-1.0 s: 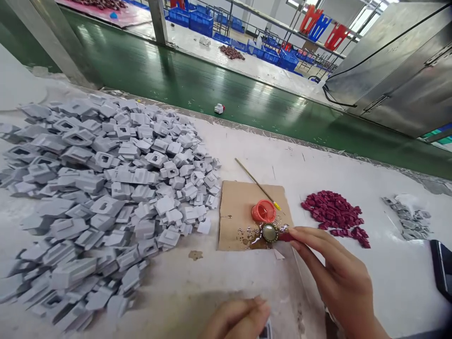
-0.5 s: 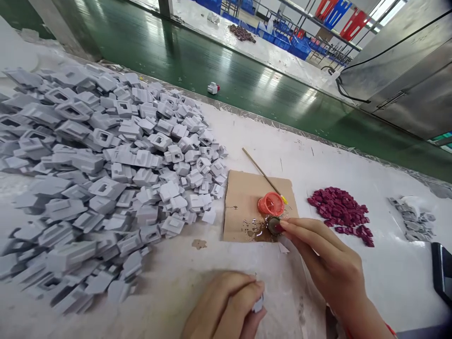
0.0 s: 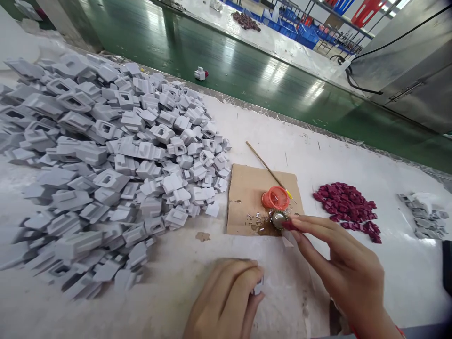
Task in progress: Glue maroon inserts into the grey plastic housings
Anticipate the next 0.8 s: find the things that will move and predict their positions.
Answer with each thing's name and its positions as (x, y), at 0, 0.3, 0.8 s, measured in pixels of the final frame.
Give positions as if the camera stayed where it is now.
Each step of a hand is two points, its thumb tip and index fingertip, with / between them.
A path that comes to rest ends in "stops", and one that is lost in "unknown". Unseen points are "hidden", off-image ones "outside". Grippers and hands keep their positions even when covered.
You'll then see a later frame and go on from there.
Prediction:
maroon insert: (288, 224) (282, 272) (280, 279)
left hand: (252, 286)/(265, 276) (255, 286)/(261, 265) (253, 286)/(256, 264)
right hand: (299, 236)/(293, 229) (297, 280)/(292, 282) (287, 287)/(284, 279)

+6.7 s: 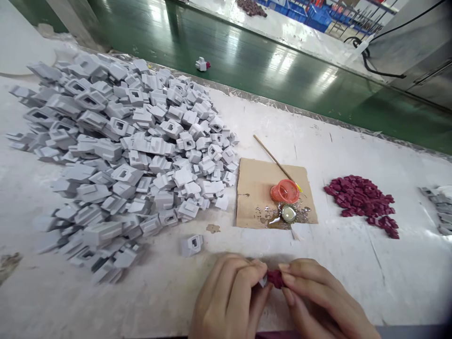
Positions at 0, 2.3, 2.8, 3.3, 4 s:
grey plastic housing: (262, 278) (266, 84) stops
maroon insert: (275, 279) (270, 89) stops
grey plastic housing: (192, 245) (218, 264) (248, 271) (279, 278) (271, 269)
maroon insert: hidden hidden (297, 216) (293, 216) (278, 274)
left hand: (260, 277)/(267, 274) (221, 286)/(225, 267) unknown

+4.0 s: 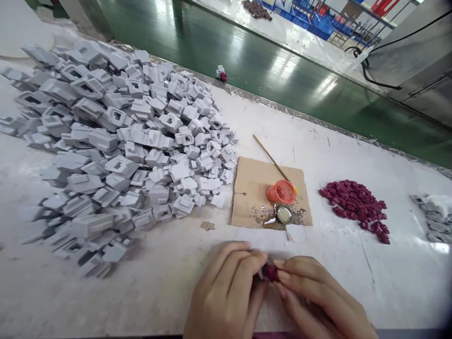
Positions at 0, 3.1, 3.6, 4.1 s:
grey plastic housing: (263, 269) (257, 72) stops
maroon insert: (271, 273) (263, 74) stops
maroon insert: hidden (305, 218) (293, 217) (298, 221)
right hand: (284, 283)/(279, 280) (312, 228)/(311, 217) (301, 224)/(292, 214) (305, 230)/(302, 220)

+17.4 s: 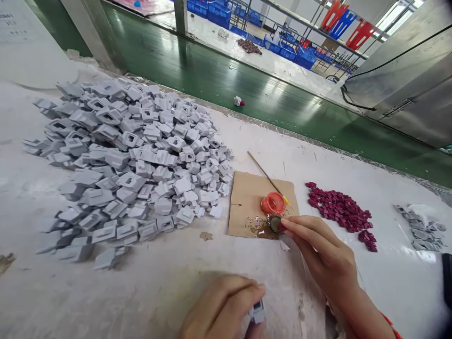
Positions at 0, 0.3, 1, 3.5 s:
grey plastic housing: hidden (257, 297) (252, 288) (283, 96)
maroon insert: (282, 226) (282, 225) (273, 288) (289, 100)
right hand: (295, 233)/(282, 224) (295, 232)/(280, 223) (288, 293)/(281, 290) unknown

